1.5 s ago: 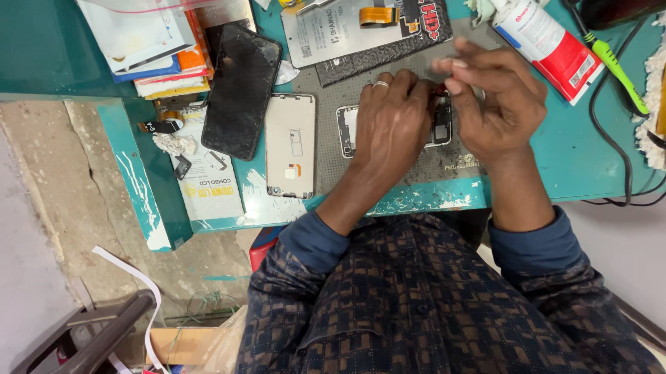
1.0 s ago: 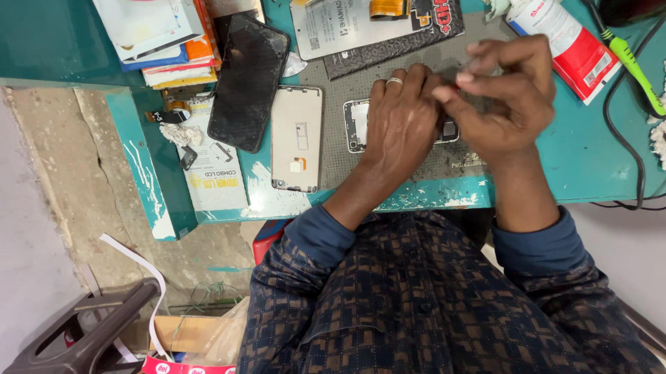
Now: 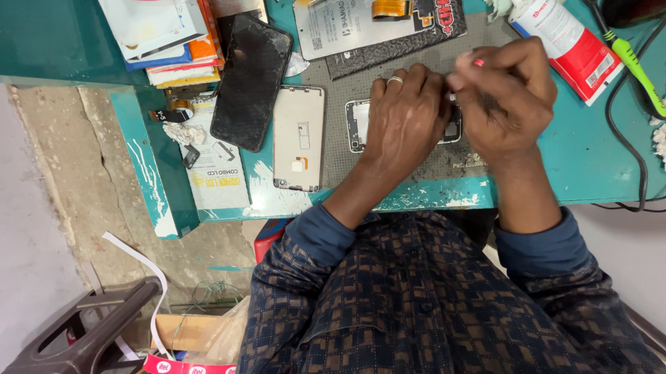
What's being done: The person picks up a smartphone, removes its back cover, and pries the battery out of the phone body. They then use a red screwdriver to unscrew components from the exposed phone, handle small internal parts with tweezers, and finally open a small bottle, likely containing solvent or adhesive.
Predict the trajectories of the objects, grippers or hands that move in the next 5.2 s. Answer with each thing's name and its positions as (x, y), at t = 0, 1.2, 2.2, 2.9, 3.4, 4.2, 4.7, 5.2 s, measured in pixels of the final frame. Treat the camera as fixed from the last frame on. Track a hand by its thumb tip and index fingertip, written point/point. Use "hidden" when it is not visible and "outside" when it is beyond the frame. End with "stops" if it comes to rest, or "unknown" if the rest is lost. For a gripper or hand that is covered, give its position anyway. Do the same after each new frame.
red screwdriver: (471, 68) (481, 102) (460, 108) (476, 93) (476, 96) (473, 95) (475, 87) (516, 84)
left hand: (442, 99)/(436, 85) (323, 117)/(320, 113) (287, 132)/(285, 113) (410, 145)/(372, 101) (410, 146)/(373, 101) (411, 146)/(374, 101) (410, 146)/(372, 102) (428, 119)/(434, 96)
right hand: (445, 75)/(460, 63) (488, 100)/(522, 88) (444, 109)/(470, 104) (451, 103)/(481, 93) (458, 99)/(487, 90) (473, 94)/(497, 73) (477, 88)/(498, 66) (522, 89)/(615, 75)

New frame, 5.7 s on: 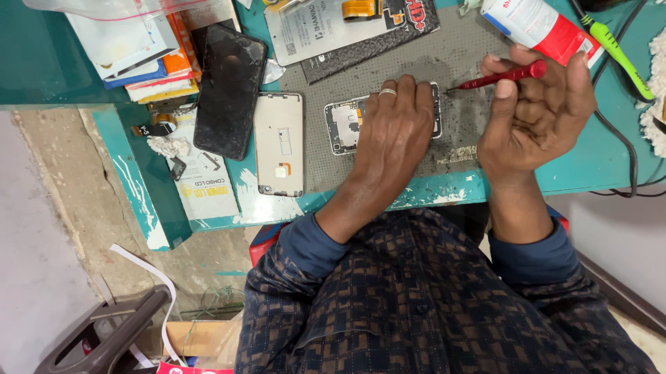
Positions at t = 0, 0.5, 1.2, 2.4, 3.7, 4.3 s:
red screwdriver: (499, 78) (497, 78) (498, 77) (505, 77) (468, 79) (468, 79)
small black plastic speaker cover: (432, 114) (432, 114) (432, 114) (432, 114) (432, 114) (404, 112)
left hand: (419, 108)/(418, 102) (422, 109)/(420, 105) (390, 117)/(396, 99) (282, 116)/(281, 111) (410, 149)/(385, 100) (410, 148)/(387, 96)
right hand: (508, 82)/(584, 59) (506, 80)/(575, 56) (506, 81)/(571, 56) (516, 79)/(587, 57) (461, 128)/(448, 113) (474, 127)/(460, 122)

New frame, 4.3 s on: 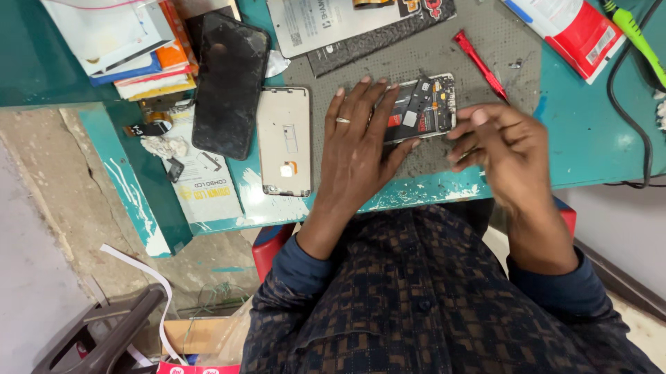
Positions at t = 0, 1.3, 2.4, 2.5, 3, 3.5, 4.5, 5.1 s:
opened smartphone with exposed battery: (399, 110) (391, 111) (391, 111) (391, 111) (390, 109) (381, 107) (395, 107) (394, 108)
small black plastic speaker cover: (415, 105) (417, 97) (377, 46) stops
left hand: (416, 141)/(393, 87) (393, 123)/(388, 118) (356, 66)/(351, 44) (354, 75)/(345, 47) (376, 138)/(359, 125) (364, 138)/(349, 132) (386, 137)/(375, 127) (386, 136)/(373, 127)
right hand: (480, 118)/(466, 113) (490, 124)/(497, 124) (487, 122)/(496, 121) (487, 123)/(496, 121) (498, 129)/(497, 133) (640, 200)/(632, 198) outside outside

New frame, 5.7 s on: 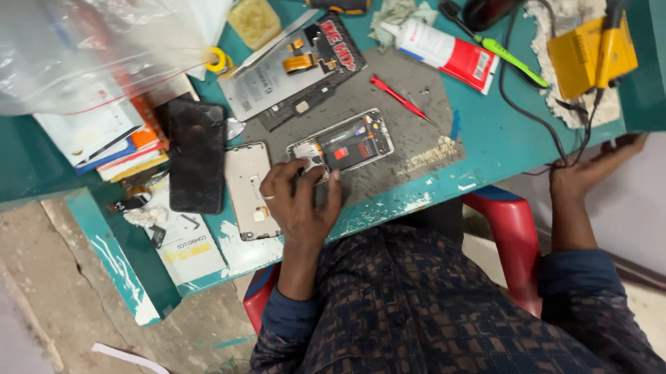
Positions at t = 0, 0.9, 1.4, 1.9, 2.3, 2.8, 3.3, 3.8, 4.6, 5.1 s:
yellow-handled soldering iron: (608, 50) (608, 50) (595, 66) (558, 73) (529, 78) (532, 82) (574, 90) (576, 89) (585, 77) (597, 61)
yellow soldering station: (590, 58) (582, 67) (582, 65) (577, 69) (581, 69) (563, 61) (584, 69) (580, 71) (572, 69) (572, 69)
left hand: (334, 173)/(321, 168) (456, 158)/(447, 155) (610, 101)/(585, 106) (558, 117)/(546, 116) (535, 129)/(525, 125) (532, 135)/(522, 125) (568, 140)/(557, 130) (571, 140)/(560, 131) (586, 130)/(579, 119) (512, 248)/(508, 225)
right hand: (608, 105)/(651, 97) (592, 106)/(606, 93) (592, 111)/(605, 75) (583, 113)/(600, 84) (579, 103)/(598, 82) (549, 75)/(569, 82) (593, 102)/(601, 88) (593, 103)/(594, 102) (596, 104)/(593, 101) (588, 90)/(599, 77)

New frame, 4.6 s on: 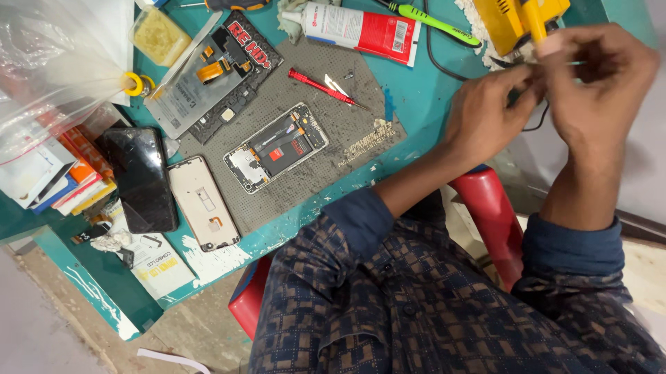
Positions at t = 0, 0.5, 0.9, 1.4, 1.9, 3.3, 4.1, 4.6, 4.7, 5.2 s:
opened smartphone with exposed battery: (276, 148) (276, 148) (276, 148) (276, 148) (276, 148) (287, 146) (287, 146) (293, 143) stops
yellow-handled soldering iron: (535, 23) (557, 0) hidden hidden hidden hidden hidden hidden hidden hidden
left hand: (553, 80)/(546, 69) (482, 222)/(481, 197) (375, 231)/(373, 212) (311, 200)/(307, 205) (319, 180)/(285, 158) (329, 175)/(282, 135) (332, 171)/(309, 133) (346, 163)/(342, 129) stops
right hand: (560, 49)/(559, 46) (553, 34)/(563, 17) (552, 24)/(559, 13) (386, 97)/(387, 89) (361, 130)/(368, 127) (377, 119)/(345, 120) (384, 110)/(345, 119) (379, 108)/(344, 117) (378, 108)/(344, 117) (387, 99)/(346, 120)

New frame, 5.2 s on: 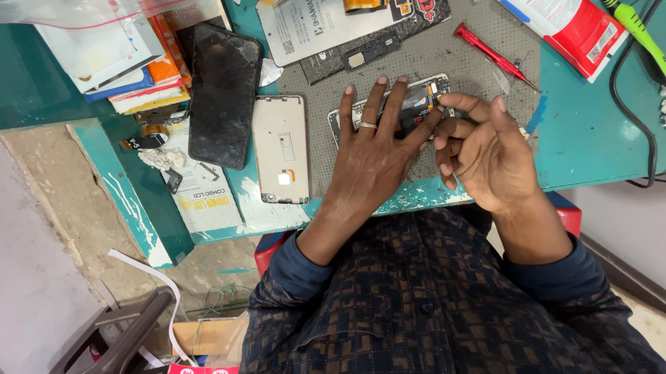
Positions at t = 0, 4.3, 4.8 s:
metal tweezers: hidden (395, 5) (409, 20)
small yellow solder wire spool: hidden (296, 20) (319, 47)
left hand: (421, 146)/(440, 111) (270, 39)/(278, 21) (301, 47)/(312, 4)
right hand: (505, 98)/(442, 102) (403, 49)/outside (400, 59)/outside

